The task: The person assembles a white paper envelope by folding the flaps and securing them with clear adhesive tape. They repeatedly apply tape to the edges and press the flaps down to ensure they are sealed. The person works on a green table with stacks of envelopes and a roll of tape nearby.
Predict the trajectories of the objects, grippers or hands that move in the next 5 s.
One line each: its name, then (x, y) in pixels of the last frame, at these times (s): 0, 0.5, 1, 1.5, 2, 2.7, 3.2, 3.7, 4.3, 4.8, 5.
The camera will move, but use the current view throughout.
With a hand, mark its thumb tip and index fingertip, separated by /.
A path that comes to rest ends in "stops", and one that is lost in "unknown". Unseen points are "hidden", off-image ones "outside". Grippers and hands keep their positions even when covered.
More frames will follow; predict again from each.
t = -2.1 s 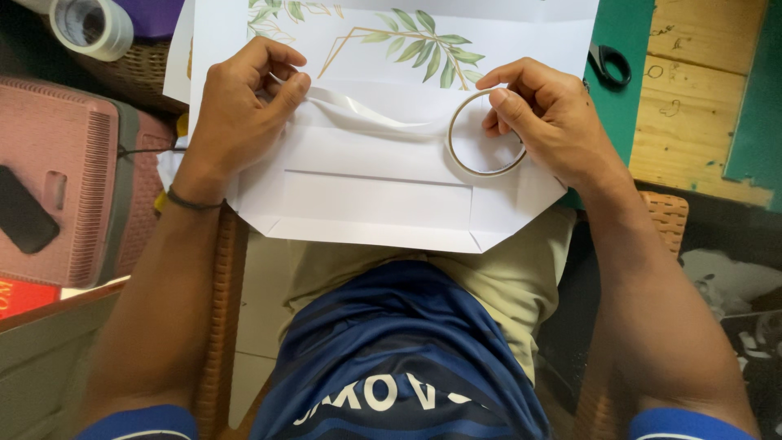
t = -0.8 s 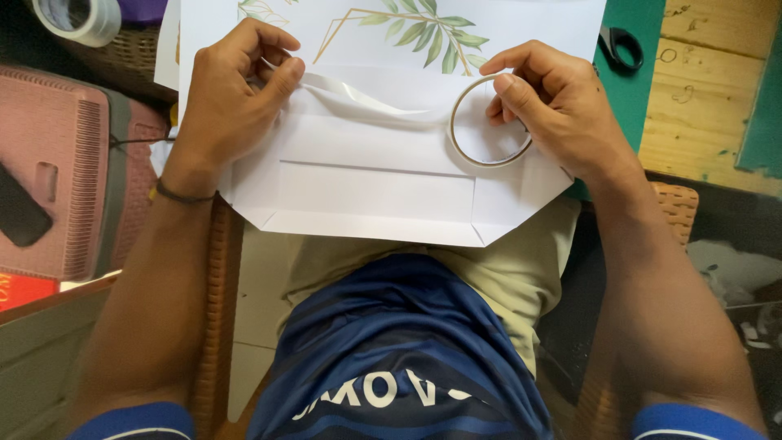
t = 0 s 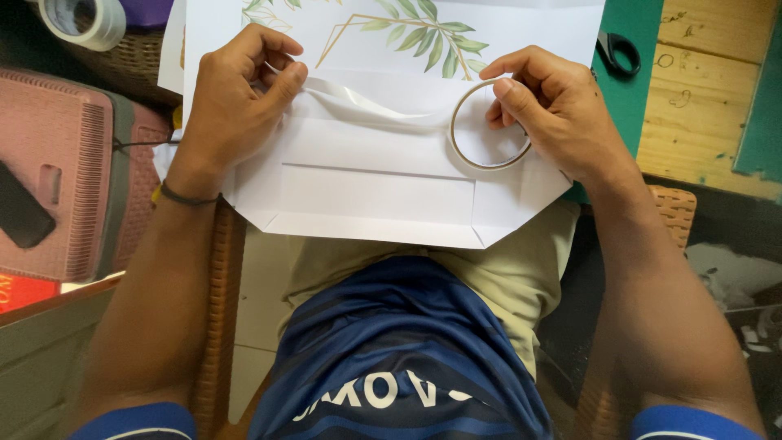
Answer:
white paper envelope with leaf print: (389, 104) (389, 104) (389, 104) (389, 104) (389, 104) (389, 104) (389, 104) (389, 104) (389, 104) (412, 92) (406, 101)
thin roll of tape: (491, 123) (491, 124) (493, 124) (495, 121) (495, 121) (495, 120) (496, 122) (495, 125) (503, 122) (507, 147) (509, 118)
left hand: (300, 68)/(297, 56) (302, 68)/(298, 54) (302, 68)/(299, 56) (298, 64)/(295, 55) (299, 63)/(295, 53) (301, 61)/(297, 50) (302, 63)/(299, 53) (304, 64)/(301, 51) (306, 84)/(300, 68) (287, 109)/(286, 91) (291, 60)/(281, 42)
right hand: (497, 86)/(484, 80) (497, 86)/(483, 78) (499, 85)/(487, 79) (503, 83)/(491, 77) (503, 82)/(490, 76) (502, 80)/(489, 73) (503, 84)/(489, 75) (502, 84)/(489, 78) (513, 80)/(495, 75) (509, 113)/(493, 108) (514, 75)/(500, 73)

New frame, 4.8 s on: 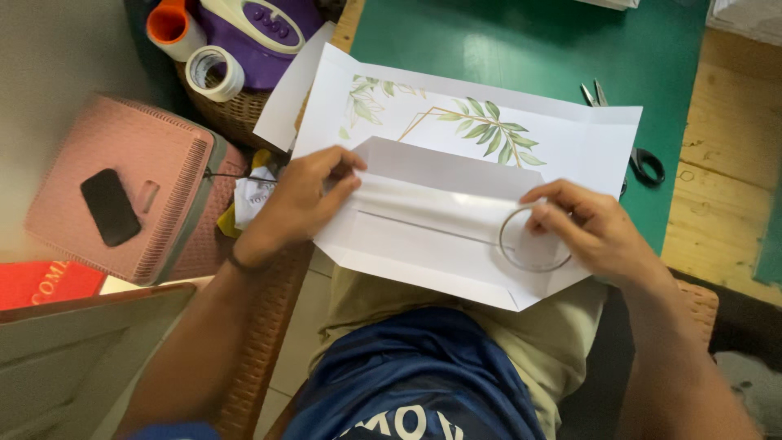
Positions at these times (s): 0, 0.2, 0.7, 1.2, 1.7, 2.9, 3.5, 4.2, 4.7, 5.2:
white paper envelope with leaf print: (462, 183) (456, 189) (453, 191) (446, 196) (444, 202) (412, 196) (401, 187) (462, 88) (462, 88) (462, 95)
thin roll of tape: (535, 238) (539, 215) (560, 213) (590, 232) (578, 246) (476, 204) (463, 250) (557, 173) (522, 233) (563, 245)
black-handled scissors: (633, 149) (633, 149) (633, 149) (633, 149) (633, 149) (532, 240) (648, 214) stops
left hand: (356, 181)/(358, 167) (366, 146)/(362, 132) (374, 147)/(353, 118) (363, 153)/(337, 113) (537, 227)/(540, 185) (484, 188)/(489, 176) (473, 239)/(488, 218) (497, 197)/(497, 177) (353, 174)/(344, 174) (359, 178)/(325, 147)
right hand: (538, 211)/(525, 205) (545, 181)/(532, 178) (565, 178)/(548, 177) (577, 204)/(558, 197) (569, 214)/(569, 183) (529, 262)/(551, 224) (483, 302)/(488, 274) (559, 174)/(564, 173) (528, 202)/(522, 198) (546, 217)/(532, 211)

